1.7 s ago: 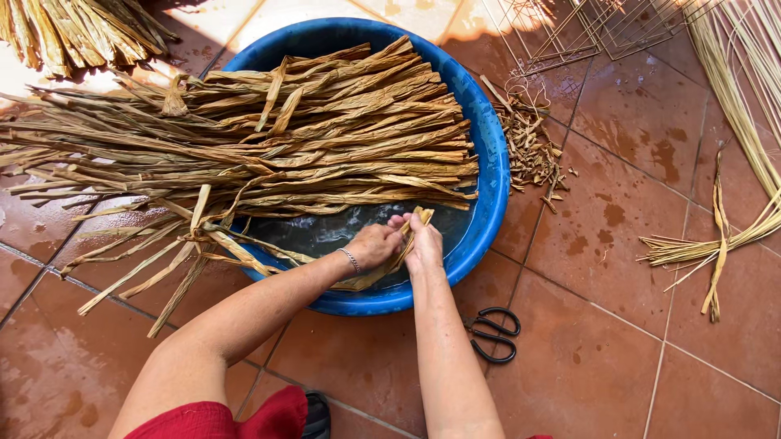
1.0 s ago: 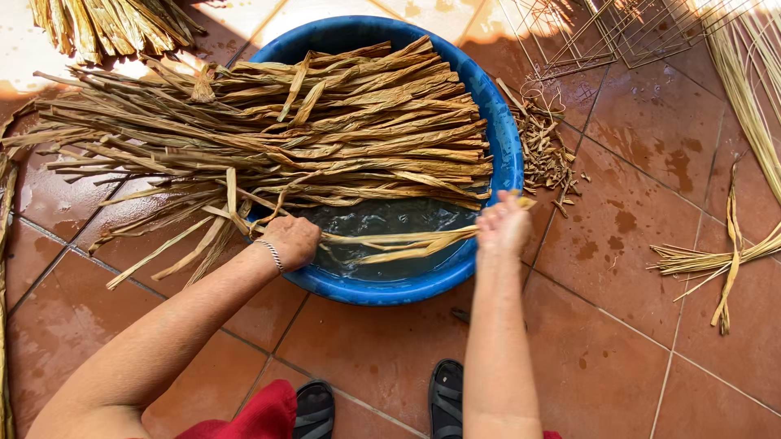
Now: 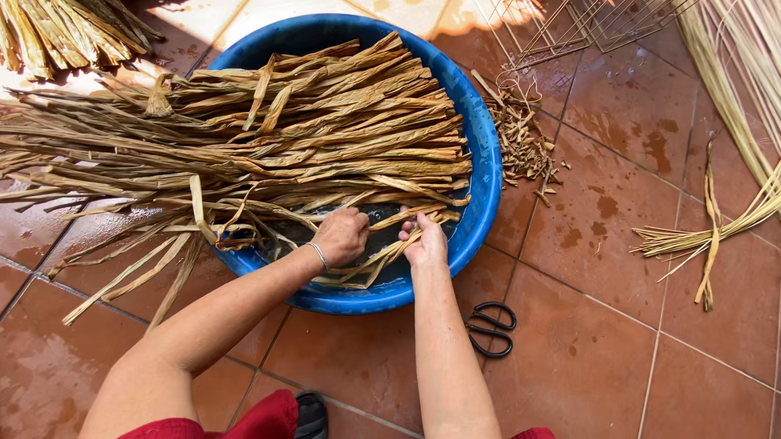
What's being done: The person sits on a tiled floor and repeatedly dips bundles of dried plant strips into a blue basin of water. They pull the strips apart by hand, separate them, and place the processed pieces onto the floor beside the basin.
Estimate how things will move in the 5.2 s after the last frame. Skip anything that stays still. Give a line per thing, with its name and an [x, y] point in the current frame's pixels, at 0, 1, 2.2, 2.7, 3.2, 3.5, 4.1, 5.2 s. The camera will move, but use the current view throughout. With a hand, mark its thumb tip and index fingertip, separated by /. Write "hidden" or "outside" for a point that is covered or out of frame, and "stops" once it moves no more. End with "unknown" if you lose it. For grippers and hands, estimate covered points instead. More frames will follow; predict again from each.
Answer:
bunch of wet tan plant strips: [378, 260] [395, 233] [389, 228] [373, 259] [404, 247] [415, 252] [430, 245] [374, 249]
left hand: [363, 234]/[360, 231] [395, 232]/[391, 233] [277, 238]/[274, 231] [382, 193]/[392, 176] [394, 214]/[391, 208] [392, 225]/[405, 198] [441, 215]/[437, 220] [297, 242]/[310, 233]
right hand: [422, 213]/[419, 208] [407, 204]/[401, 211] [508, 192]/[491, 195] [427, 202]/[428, 216] [471, 203]/[468, 204] [487, 204]/[485, 207] [470, 192]/[461, 200] [422, 188]/[409, 194]

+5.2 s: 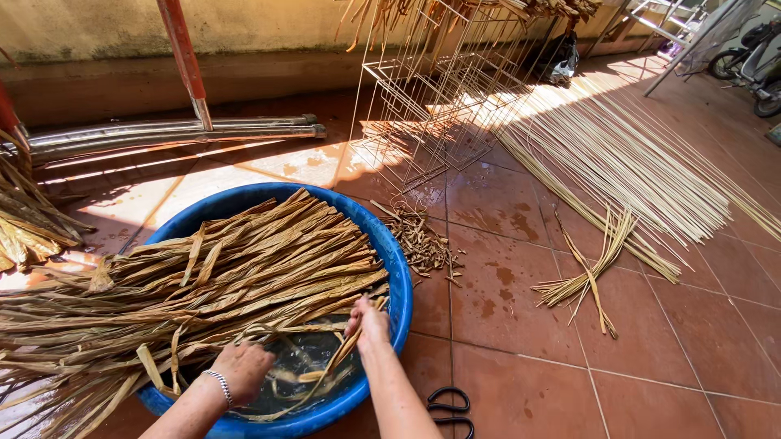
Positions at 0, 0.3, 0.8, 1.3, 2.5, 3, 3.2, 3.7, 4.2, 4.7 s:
bunch of wet tan plant strips: [332, 363] [326, 386] [326, 393] [333, 369] [335, 369] [356, 316] [365, 318] [376, 306] [367, 327] [387, 331]
left hand: [255, 375]/[268, 364] [311, 329]/[314, 302] [303, 325]/[303, 320] [303, 302]/[303, 297] [347, 309]/[350, 302] [353, 319]/[342, 328] [357, 323]/[344, 328] [264, 361]/[259, 363] [283, 338]/[286, 339] [361, 323]/[354, 325]
right hand: [365, 296]/[355, 304] [342, 326]/[343, 325] [350, 320]/[356, 323] [372, 305]/[366, 305] [356, 292]/[355, 293] [419, 256]/[411, 262] [436, 251]/[427, 258] [490, 219]/[483, 225] [374, 232]/[378, 241] [398, 266]/[396, 265]

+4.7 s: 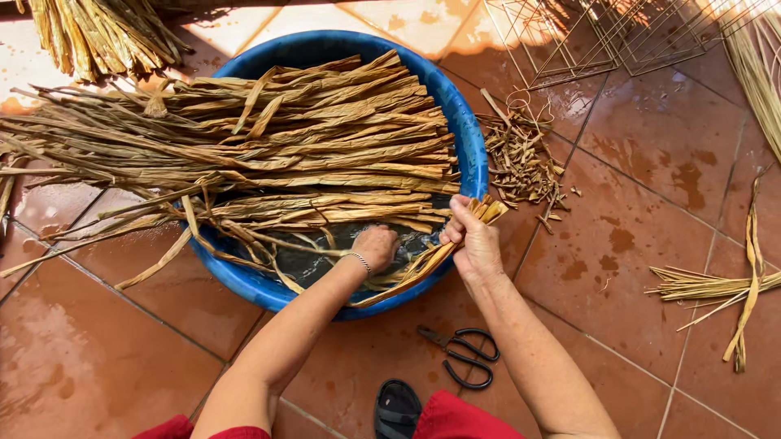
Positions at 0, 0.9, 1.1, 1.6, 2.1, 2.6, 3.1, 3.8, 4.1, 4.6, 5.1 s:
bunch of wet tan plant strips: [415, 268] [418, 253] [423, 250] [438, 234] [437, 235] [408, 276] [414, 274] [431, 249] [436, 229] [421, 248] [392, 264]
left hand: [401, 241]/[393, 239] [420, 218]/[422, 206] [425, 234]/[425, 224] [435, 228]/[424, 237] [357, 264]/[345, 270] [378, 250]/[386, 244] [406, 210]/[402, 206] [428, 232]/[423, 232] [420, 244]/[414, 246] [367, 274]/[356, 278] [368, 237]/[369, 218]
right hand: [455, 202]/[455, 199] [423, 194]/[422, 193] [432, 192]/[427, 199] [457, 160]/[454, 172] [570, 166]/[556, 175] [450, 208]/[454, 212] [444, 209]/[441, 202] [449, 181]/[442, 186] [479, 170]/[476, 171] [538, 171]/[534, 177] [436, 202]/[424, 205]

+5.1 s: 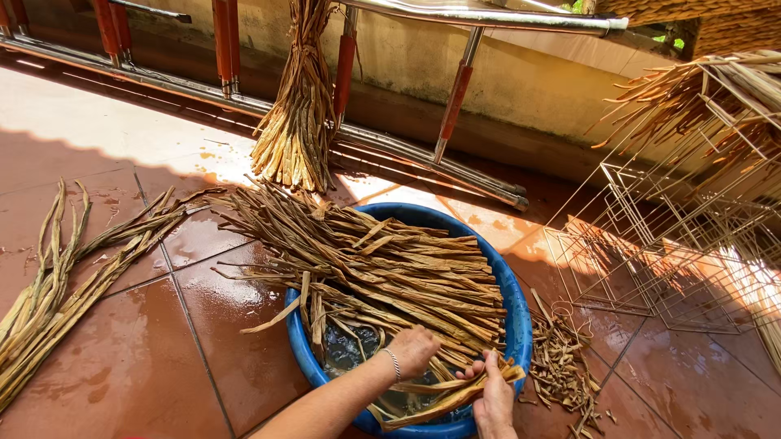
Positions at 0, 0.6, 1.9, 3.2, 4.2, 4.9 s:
bunch of wet tan plant strips: [442, 400] [438, 412] [480, 388] [443, 401] [457, 396] [406, 381]
left hand: [427, 366]/[431, 349] [439, 340]/[435, 338] [463, 392]/[454, 386] [425, 380]/[428, 377] [476, 344]/[473, 337] [458, 400]/[450, 399]
right hand: [497, 354]/[485, 354] [483, 357]/[479, 353] [527, 340]/[523, 345] [481, 357]/[477, 359] [478, 351]/[475, 341] [511, 327]/[497, 329]

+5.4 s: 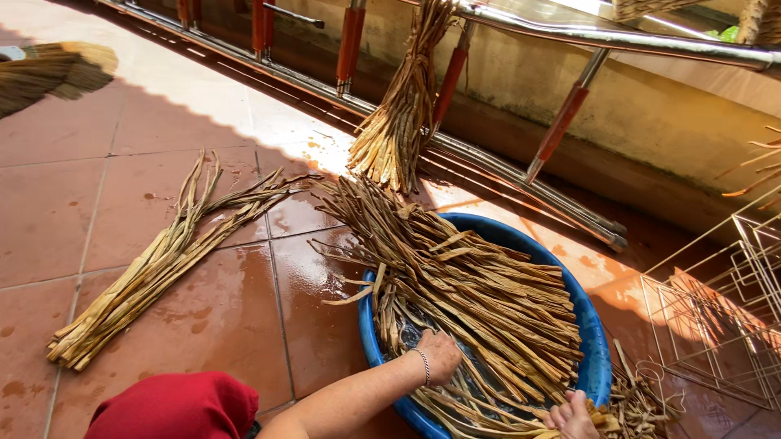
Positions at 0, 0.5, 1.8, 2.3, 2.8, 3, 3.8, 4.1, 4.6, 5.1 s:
bunch of wet tan plant strips: [500, 423] [494, 433] [532, 428] [509, 432] [501, 427] [509, 429] [509, 423] [524, 426] [531, 425] [495, 421]
left hand: [444, 371]/[446, 364] [476, 405]/[476, 398] [534, 411]/[517, 408] [440, 375]/[436, 375] [467, 365]/[471, 366] [498, 399]/[499, 389] [521, 365]/[518, 371] [541, 392]/[541, 392] [535, 412]/[519, 413] [443, 367]/[430, 366]
right hand: [583, 386]/[568, 390] [559, 389]/[550, 398] [587, 406]/[575, 406] outside [585, 401]/[585, 413] [587, 396]/[585, 414] [540, 382]/[542, 372] [551, 388]/[541, 377] [578, 399]/[570, 394] [589, 395]/[582, 400]

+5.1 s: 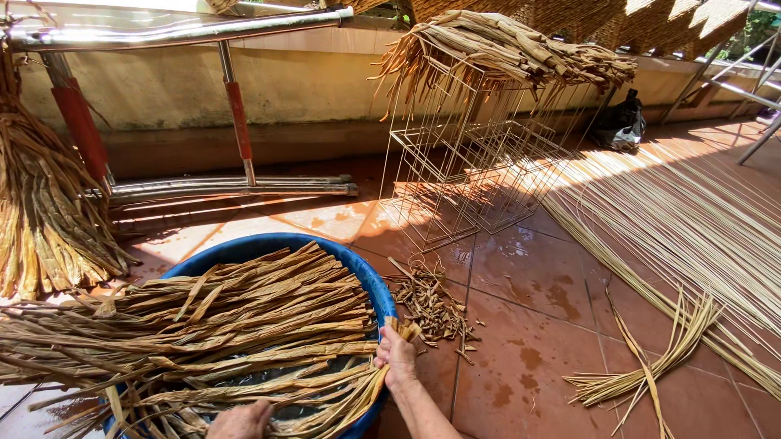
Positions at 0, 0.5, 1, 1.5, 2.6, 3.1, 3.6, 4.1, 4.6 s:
bunch of wet tan plant strips: [342, 409] [320, 431] [333, 421] [340, 410] [331, 411] [320, 427] [325, 430] [335, 423] [334, 423]
left hand: [275, 408]/[264, 418] [310, 378]/[315, 376] [319, 369]/[321, 362] [349, 370]/[348, 375] [289, 421]/[284, 430] [226, 424]/[230, 406] [325, 391]/[324, 390] [322, 382]/[319, 374] [293, 370]/[298, 372]
right hand: [385, 325]/[383, 332] [378, 339]/[378, 363] [363, 344]/[368, 343] [345, 344]/[342, 337] [397, 319]/[392, 330] [368, 353]/[375, 362] [372, 347]/[376, 368] [377, 342]/[376, 340] [384, 335]/[378, 336]

